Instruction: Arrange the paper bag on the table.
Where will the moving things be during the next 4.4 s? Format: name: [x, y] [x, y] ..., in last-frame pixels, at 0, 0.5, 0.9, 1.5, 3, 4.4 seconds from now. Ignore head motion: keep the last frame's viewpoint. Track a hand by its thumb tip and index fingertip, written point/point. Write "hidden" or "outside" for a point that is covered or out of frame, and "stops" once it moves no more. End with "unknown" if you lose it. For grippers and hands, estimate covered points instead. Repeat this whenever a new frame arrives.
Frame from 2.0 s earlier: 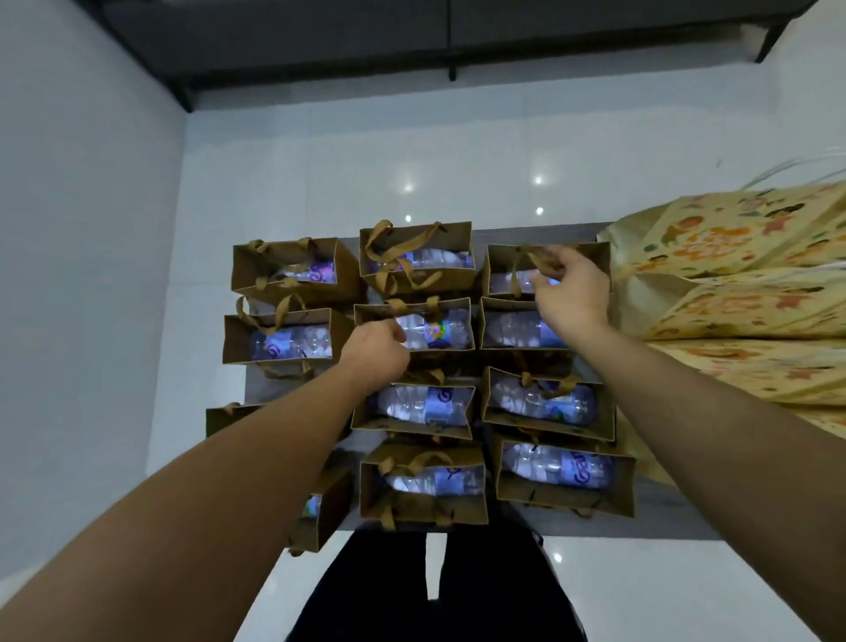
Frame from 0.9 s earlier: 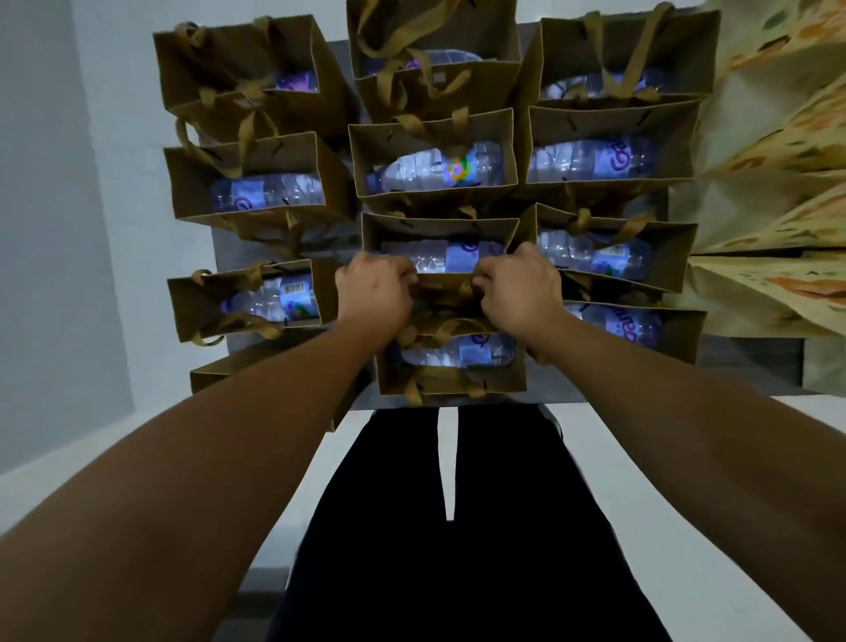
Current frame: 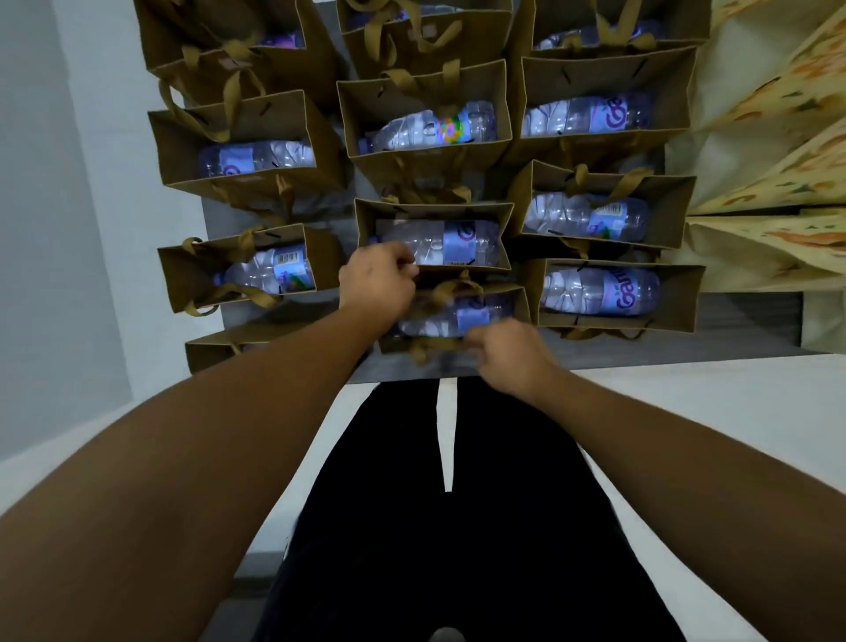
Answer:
brown paper bag with water bottle: [613, 295] [613, 295] [614, 294] [612, 291] [631, 314] [625, 304]
left hand: [411, 262]/[415, 259] [409, 266]/[411, 264] [512, 284]/[516, 275] [564, 297]/[556, 303] [640, 287]/[640, 300] [426, 113]/[418, 77]
right hand: [474, 351]/[463, 345] [465, 343]/[464, 338] [603, 340]/[614, 310] [637, 314]/[633, 306] [691, 309]/[673, 299] [560, 294]/[571, 297]

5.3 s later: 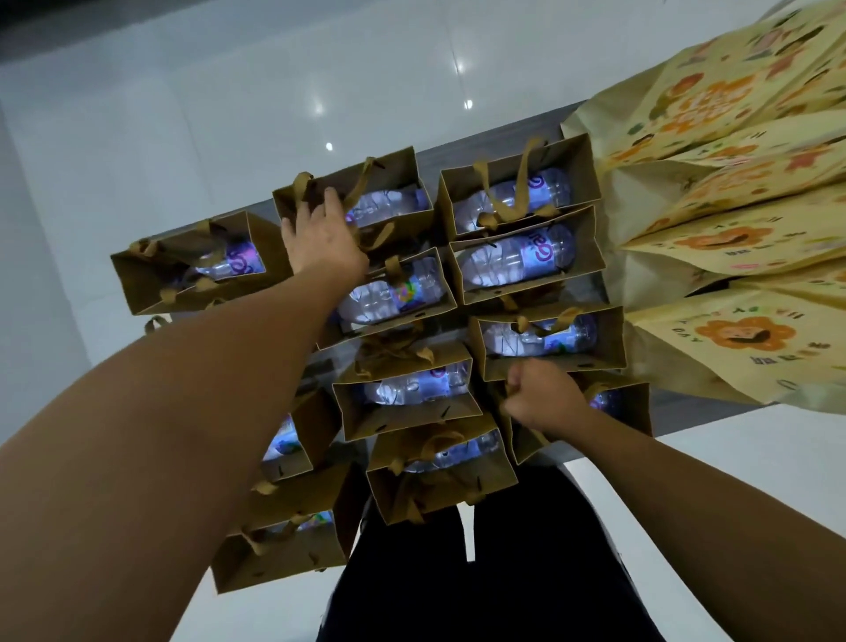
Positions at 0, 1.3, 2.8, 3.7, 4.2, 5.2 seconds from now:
brown paper bag with water bottle: [582, 413] [553, 420] [383, 146] [359, 241] [342, 256] [342, 238]
brown paper bag with water bottle: [357, 205] [379, 224] outside [54, 370] [84, 377] [580, 419]
left hand: [352, 252]/[327, 194] [311, 190]/[335, 168] unknown
right hand: [513, 405]/[519, 400] [579, 484]/[595, 490] [228, 48]/[267, 40] [326, 241]/[323, 231] [229, 308]/[207, 240] [732, 476]/[751, 500]

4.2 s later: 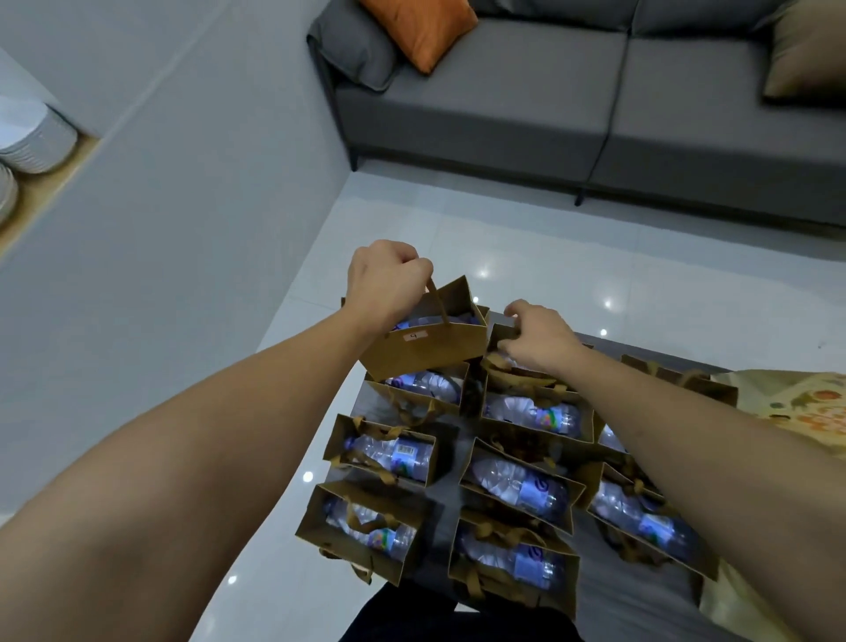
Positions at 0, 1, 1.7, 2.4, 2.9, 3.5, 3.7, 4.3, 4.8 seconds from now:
brown paper bag with water bottle: [423, 334] [686, 527] [654, 618] [668, 619] stops
brown paper bag with water bottle: [514, 561] [514, 561] [514, 561] [516, 559] [506, 558] [491, 545] [512, 541] [564, 487] [652, 456]
left hand: [417, 268]/[426, 287] outside outside/[738, 633] [518, 598]/[514, 592] [452, 555]/[457, 547] [457, 510]/[466, 507] [474, 481]/[482, 479] [527, 409]/[518, 419] [548, 417]/[539, 411]
right hand: [500, 346]/[505, 311] [815, 558]/[825, 572] outside [580, 625]/[580, 622] [509, 589]/[501, 560] [514, 556]/[523, 564] [544, 588]/[547, 588] [602, 498]/[617, 524] [692, 448]/[719, 464]

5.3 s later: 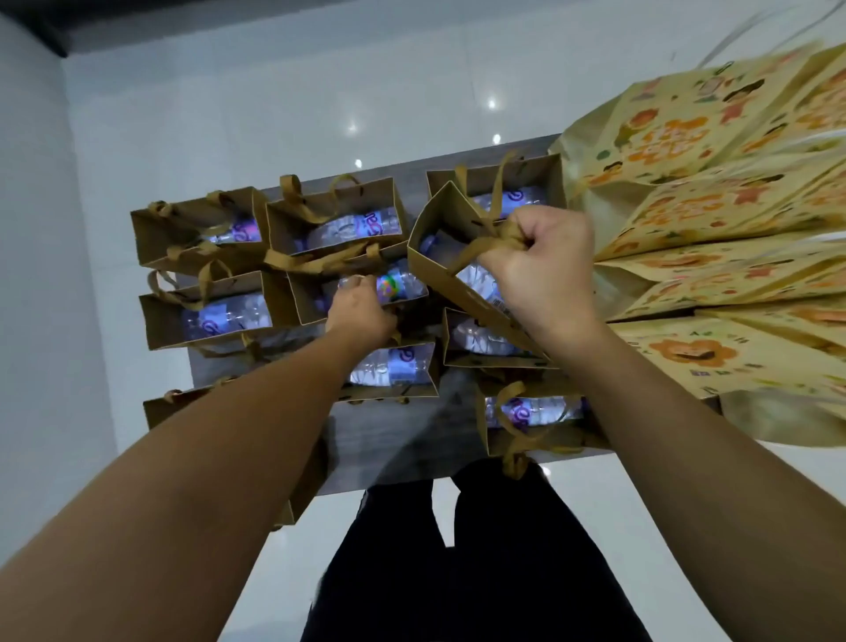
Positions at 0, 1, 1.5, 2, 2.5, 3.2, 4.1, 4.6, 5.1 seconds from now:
brown paper bag with water bottle: [478, 275] [479, 272] [477, 281] [480, 283] [477, 287] [498, 300] [275, 445] [291, 360] [334, 318]
brown paper bag with water bottle: [360, 289] [352, 282] [355, 286] [353, 283] [355, 283] [356, 306] outside [35, 489] [125, 446]
left hand: [395, 311]/[376, 280] [391, 307]/[382, 294] [413, 314]/[394, 293] [382, 313]/[379, 282] [352, 319]/[349, 297] [324, 256]/[331, 255] outside outside outside
right hand: [482, 256]/[520, 266] [484, 253]/[522, 257] [488, 260]/[521, 272] [488, 266]/[523, 275] [479, 264]/[512, 279] [512, 247]/[555, 264] outside [248, 322]/[246, 337] [300, 299]/[302, 307]

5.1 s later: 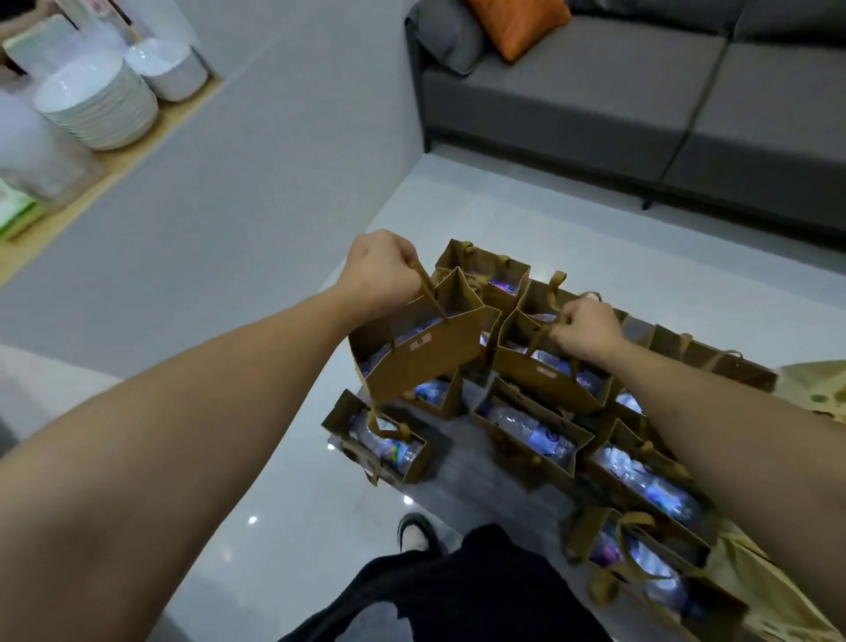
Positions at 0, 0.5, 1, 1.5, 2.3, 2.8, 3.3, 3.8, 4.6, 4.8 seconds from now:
brown paper bag with water bottle: [420, 338] [408, 358] [404, 382] [456, 438] [471, 493] stops
brown paper bag with water bottle: [531, 429] [525, 425] [524, 430] [540, 470] [525, 429] stops
left hand: [392, 282]/[414, 286] [385, 309]/[408, 315] [387, 336]/[404, 347] [456, 405]/[463, 421] [472, 503]/[473, 499] [468, 495]/[480, 493] [584, 437]/[598, 435] [620, 412]/[628, 405] [616, 476]/[617, 471] [616, 468]/[622, 465]
right hand: [558, 333]/[559, 338] [515, 444]/[522, 436] [517, 463]/[522, 454] [556, 477]/[546, 475] [523, 461]/[530, 442] [527, 440]/[527, 437] [642, 431]/[641, 427] [681, 431]/[675, 435] [673, 508]/[665, 507] [678, 500]/[669, 501]

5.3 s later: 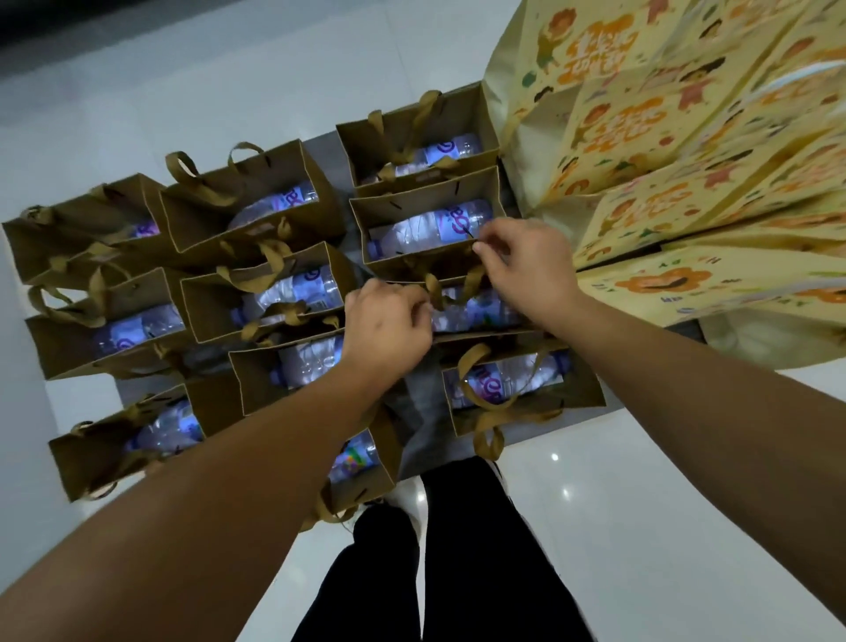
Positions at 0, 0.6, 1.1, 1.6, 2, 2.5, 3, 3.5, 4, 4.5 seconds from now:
brown paper bag with water bottle: [344, 463] [344, 463] [344, 463] [344, 463] [344, 463] [344, 463] [344, 463] [329, 476] stops
brown paper bag with water bottle: [418, 136] [414, 145] [418, 147] [401, 132] [368, 52] [305, 362] outside outside [362, 623] [341, 551]
brown paper bag with water bottle: [297, 367] [297, 367] [297, 367] [297, 367] [297, 367] [297, 367] [297, 367] [297, 367] [313, 367] [316, 359]
left hand: [424, 299]/[426, 301] [368, 231]/[374, 219] [369, 212]/[373, 203] [337, 218]/[343, 213] [272, 195]/[273, 172] [168, 339]/[139, 265] [247, 532]/[254, 486] [279, 545]/[288, 502] [287, 437]/[287, 418] [312, 399]/[318, 395]
right hand: [479, 242]/[480, 238] [446, 149]/[433, 149] [455, 107]/[427, 75] [396, 36]/[405, 52] outside unknown

